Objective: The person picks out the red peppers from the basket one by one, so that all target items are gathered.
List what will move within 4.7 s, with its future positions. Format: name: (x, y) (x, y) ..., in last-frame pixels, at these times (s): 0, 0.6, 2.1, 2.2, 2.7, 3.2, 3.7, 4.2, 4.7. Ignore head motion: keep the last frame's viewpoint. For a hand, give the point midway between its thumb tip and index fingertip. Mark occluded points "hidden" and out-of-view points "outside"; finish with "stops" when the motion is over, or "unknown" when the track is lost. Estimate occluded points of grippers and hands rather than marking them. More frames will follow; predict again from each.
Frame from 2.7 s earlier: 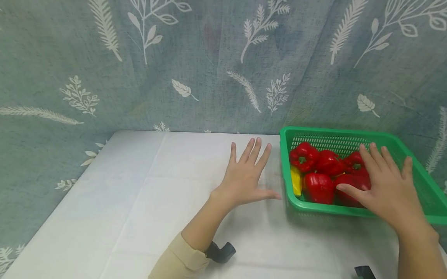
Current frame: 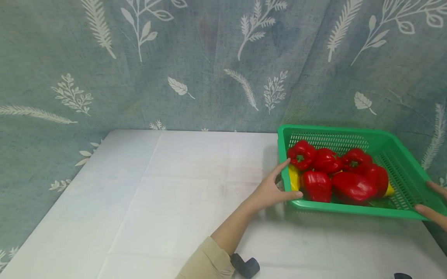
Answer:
green plastic basket: (355, 172) (355, 172) (328, 172) (326, 172) (317, 172) (306, 172) (296, 171) (288, 172) (278, 171)
left hand: (287, 174) (285, 175) (256, 176) (254, 175) (244, 177) (234, 177) (224, 177) (215, 180) (206, 181)
right hand: (415, 190) (416, 193) (386, 194) (384, 194) (373, 192) (362, 191) (352, 190) (344, 190) (334, 189)

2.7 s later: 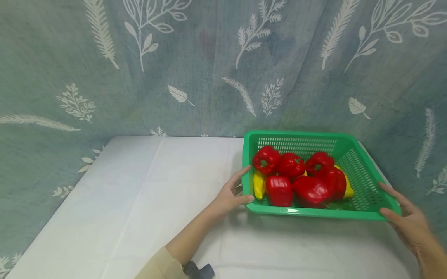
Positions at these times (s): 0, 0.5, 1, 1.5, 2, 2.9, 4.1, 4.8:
green plastic basket: (313, 175) (302, 175) (293, 174) (285, 175) (276, 174) stops
red bell pepper: (266, 160) (266, 160) (266, 160) (266, 160) (266, 160) (266, 160) (266, 160) (236, 156)
left hand: (243, 180) (233, 180) (224, 181) (214, 184) (206, 185) (204, 181) (227, 156) (238, 158)
right hand: (368, 194) (358, 193) (348, 192) (340, 192) (331, 191) (325, 191) stops

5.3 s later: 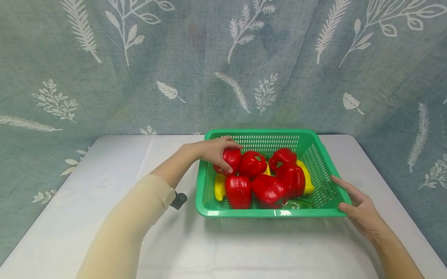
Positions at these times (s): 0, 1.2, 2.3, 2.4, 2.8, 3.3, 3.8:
red bell pepper: (229, 160) (198, 135) (178, 159) (178, 160) (180, 162) (183, 163) (182, 158)
left hand: (229, 159) (195, 129) (173, 153) (173, 154) (170, 160) stops

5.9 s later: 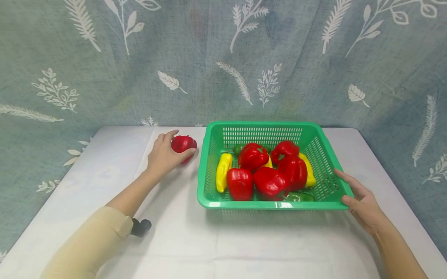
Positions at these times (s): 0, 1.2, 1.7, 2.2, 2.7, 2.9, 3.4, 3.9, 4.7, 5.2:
red bell pepper: (272, 182) (272, 182) (272, 182) (272, 182) (271, 182) (270, 181) (269, 175) (256, 158) (225, 132) (202, 122)
left hand: (178, 141) (252, 166) (265, 186) (264, 189) (263, 186) (263, 185) (261, 177) (250, 161) (220, 133) (197, 121)

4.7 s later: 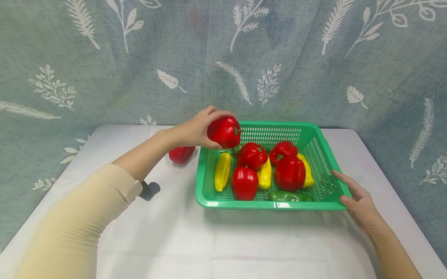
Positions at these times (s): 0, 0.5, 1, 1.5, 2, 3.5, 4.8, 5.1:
red bell pepper: (224, 132) (201, 121) (176, 117) (156, 128) (158, 140) (161, 144) stops
left hand: (219, 133) (196, 120) (168, 115) (149, 124) (149, 133) (149, 130) (184, 133) (199, 137)

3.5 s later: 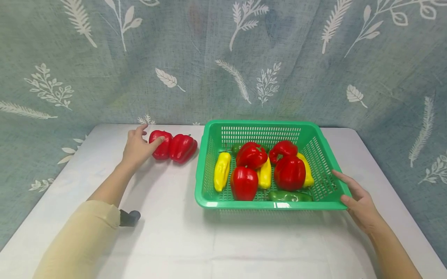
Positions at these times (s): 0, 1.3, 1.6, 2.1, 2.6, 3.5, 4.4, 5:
left hand: (147, 130) (183, 133) (198, 137) (224, 151) (240, 168) (241, 185) (245, 183) (241, 171)

